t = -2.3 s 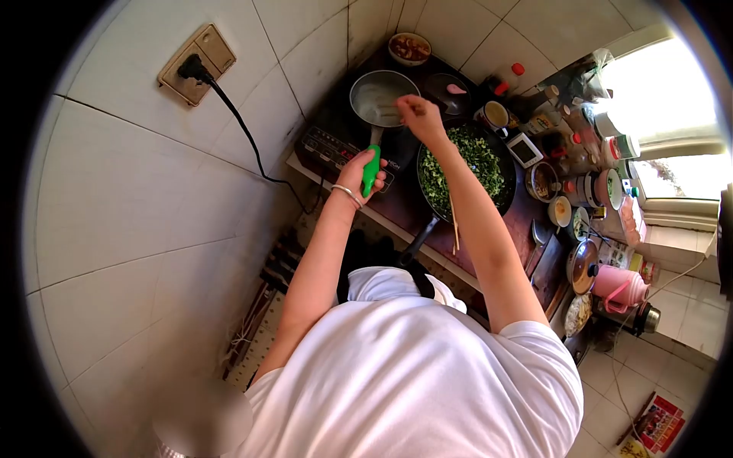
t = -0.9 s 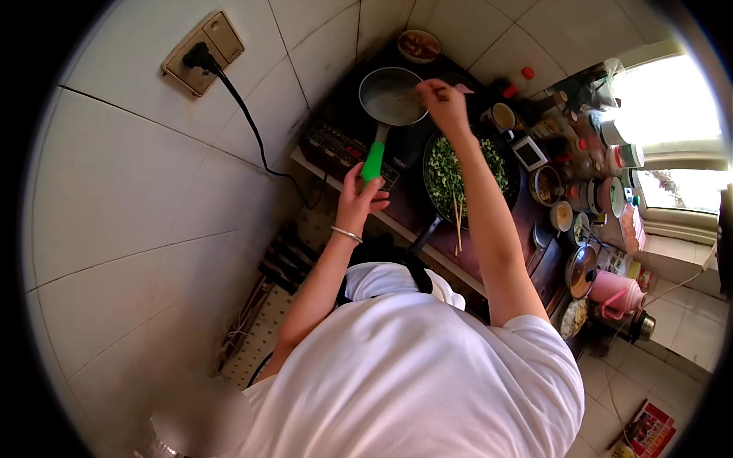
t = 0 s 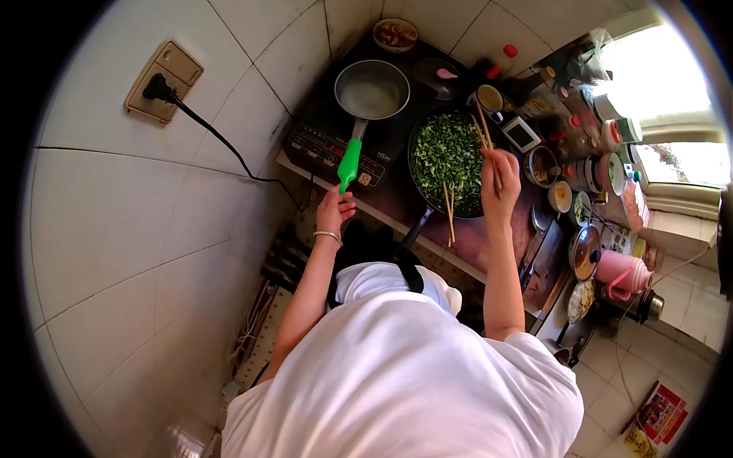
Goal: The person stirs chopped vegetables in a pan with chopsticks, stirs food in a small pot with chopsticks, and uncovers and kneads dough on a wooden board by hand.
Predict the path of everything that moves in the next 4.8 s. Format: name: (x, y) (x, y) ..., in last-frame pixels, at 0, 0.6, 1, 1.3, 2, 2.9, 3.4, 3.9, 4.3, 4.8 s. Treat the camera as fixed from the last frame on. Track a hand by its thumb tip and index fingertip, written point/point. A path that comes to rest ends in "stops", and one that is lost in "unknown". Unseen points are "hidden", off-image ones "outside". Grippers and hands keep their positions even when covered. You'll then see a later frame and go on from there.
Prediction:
pair of wooden chopsticks: (487, 140) (394, 187) (389, 188) (390, 189) (390, 189) (390, 189) (390, 189) hidden hidden hidden
glass lid with pink knob: (440, 78) (440, 78) (440, 78) (440, 78) (446, 60) (366, 91) (383, 91) stops
left hand: (335, 186)/(343, 182) (373, 210)/(384, 216) (374, 213)/(372, 209) (380, 211)/(367, 208) (365, 208)/(361, 176) (357, 247)/(347, 229) (368, 274)/(366, 267) (433, 408)/(436, 408) (443, 444)/(442, 439) (456, 430)/(459, 427)
right hand: (492, 159)/(488, 149) (386, 213)/(385, 206) (389, 206)/(385, 196) (451, 112)/(445, 101) (451, 67)/(455, 56) (369, 89)/(362, 78) (525, 215)/(524, 214) (423, 426)/(437, 424) outside outside/(432, 457)

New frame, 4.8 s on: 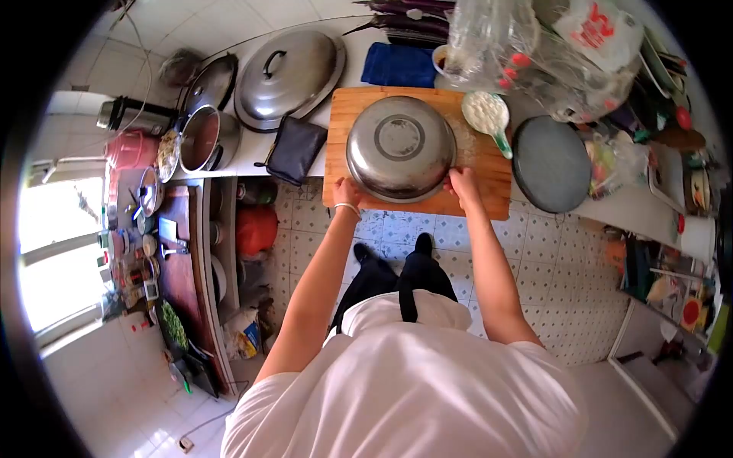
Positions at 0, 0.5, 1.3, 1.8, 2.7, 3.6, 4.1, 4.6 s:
large steel bowl: (401, 148) (397, 145) (416, 89) (428, 77) (415, 71) (284, 88) (274, 133) (276, 139)
left hand: (348, 178)/(346, 173) (358, 177)/(351, 178) (375, 81)/(380, 86) (394, 69)/(418, 37) (365, 59)/(383, 35) (274, 132)/(273, 133) (283, 171)/(285, 171) (287, 172)/(322, 179)
right hand: (451, 169)/(447, 174) (456, 167)/(454, 173) (458, 143)/(474, 122) (460, 125)/(475, 105) (448, 145)/(433, 115) (434, 168)/(428, 147) (434, 146)/(430, 131) (424, 130)/(433, 123)

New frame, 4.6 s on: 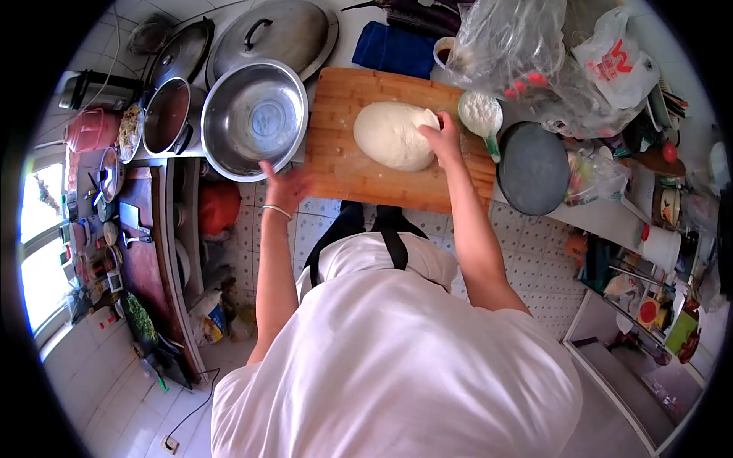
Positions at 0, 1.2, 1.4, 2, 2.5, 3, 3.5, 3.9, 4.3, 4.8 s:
lump of white dough: (395, 135) (392, 138) (391, 123) (394, 136) (389, 135) (378, 129) (391, 159) (374, 129) (401, 142) (408, 161)
left hand: (266, 160)/(302, 167) (377, 159)/(353, 152) (370, 133)/(342, 121) (370, 164)/(355, 136) (367, 147)/(352, 141) (353, 148)/(335, 148) (374, 188)/(365, 152) (353, 141)/(334, 128) (396, 189)/(399, 170) (401, 195)/(408, 187)
right hand: (419, 126)/(427, 119) (372, 116)/(375, 110) (370, 90)/(378, 89) (370, 118)/(373, 113) (398, 99)/(411, 97) (359, 102)/(361, 94) (374, 163)/(377, 150) (353, 97)/(362, 91) (471, 111)/(471, 104) (397, 115)/(389, 112)

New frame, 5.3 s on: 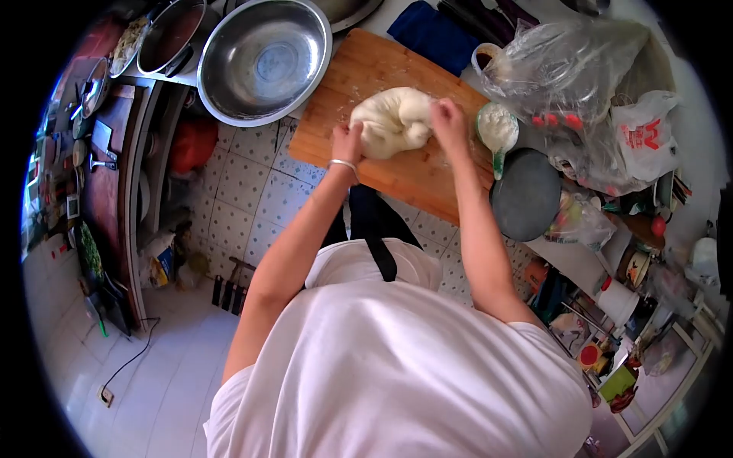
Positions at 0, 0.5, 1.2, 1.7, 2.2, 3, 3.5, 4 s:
lump of white dough: (393, 121) (393, 102) (399, 110) (407, 132) (403, 107) (403, 99) (392, 138) (403, 103)
left hand: (361, 119)/(354, 124) (360, 107)/(341, 107) (368, 116)/(360, 89) (373, 130)/(381, 139) (372, 125)/(363, 133) (376, 104)/(355, 79) (364, 129)/(378, 136) (377, 111)/(353, 106)
right hand: (426, 106)/(428, 108) (384, 66)/(396, 63) (375, 86)/(385, 74) (417, 83)/(418, 89) (383, 75)/(393, 68) (379, 69)/(386, 65) (399, 119)/(409, 115) (382, 65)/(393, 63)

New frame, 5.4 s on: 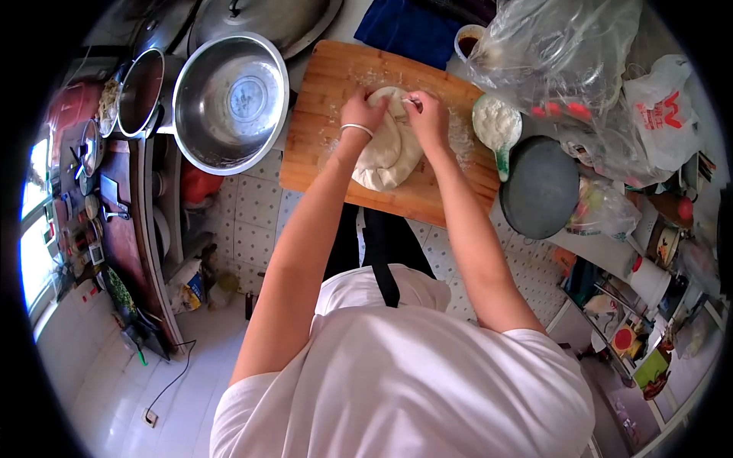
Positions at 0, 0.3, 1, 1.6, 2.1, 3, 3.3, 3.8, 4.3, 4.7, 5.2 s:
lump of white dough: (387, 140) (385, 139) (385, 141) (381, 158) (384, 140) (383, 108) (380, 141) (381, 108) (382, 140) (384, 105) (374, 151)
left hand: (385, 97)/(370, 87) (376, 97)/(371, 97) (372, 94)/(369, 99) (373, 104)/(374, 102) (350, 143)/(337, 138) (379, 65)/(375, 62) (366, 100)/(361, 110) (375, 62)/(370, 64) (365, 126)/(363, 119) (363, 51)/(361, 62) (364, 77)/(364, 85)
right hand: (407, 100)/(409, 98) (398, 97)/(399, 92) (393, 101)/(395, 94) (344, 116)/(346, 107) (394, 82)/(401, 86) (384, 54)/(392, 57) (374, 103)/(379, 109) (389, 59)/(393, 61) (379, 126)/(381, 121) (383, 41)/(386, 48) (373, 137)/(380, 142)

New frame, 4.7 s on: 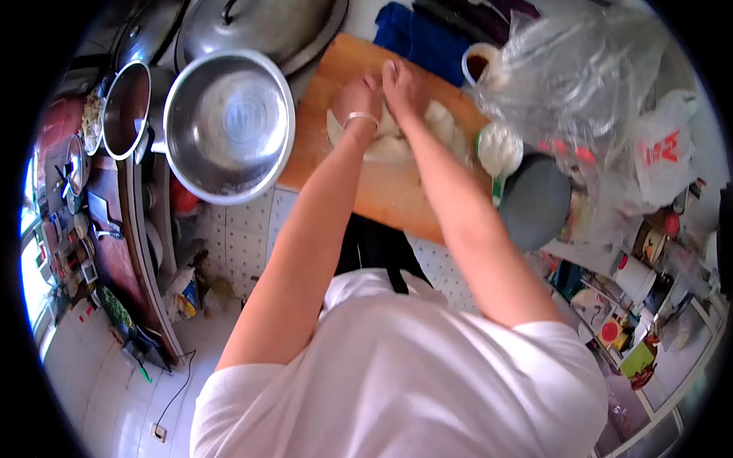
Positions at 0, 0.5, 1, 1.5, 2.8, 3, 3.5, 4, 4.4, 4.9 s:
lump of white dough: (391, 129) (385, 184) (381, 143) (384, 183) (386, 176) (381, 147) (384, 180) (383, 130) (397, 160) (384, 166)
left hand: (370, 71)/(366, 81) (375, 107)/(372, 109) (365, 85)/(360, 87) (372, 169)/(370, 163) (374, 174)/(374, 159) (371, 103)/(367, 103) (376, 165)/(374, 161) (364, 82)/(358, 89) (358, 121)/(384, 126) (380, 142)/(376, 123)
right hand: (391, 61)/(394, 68) (388, 177)/(393, 180) (385, 91)/(386, 89) (382, 172)/(383, 163) (380, 171)/(382, 165) (382, 101)/(385, 95) (391, 164)/(393, 156) (386, 75)/(389, 76) (415, 101)/(417, 105) (374, 146)/(382, 132)

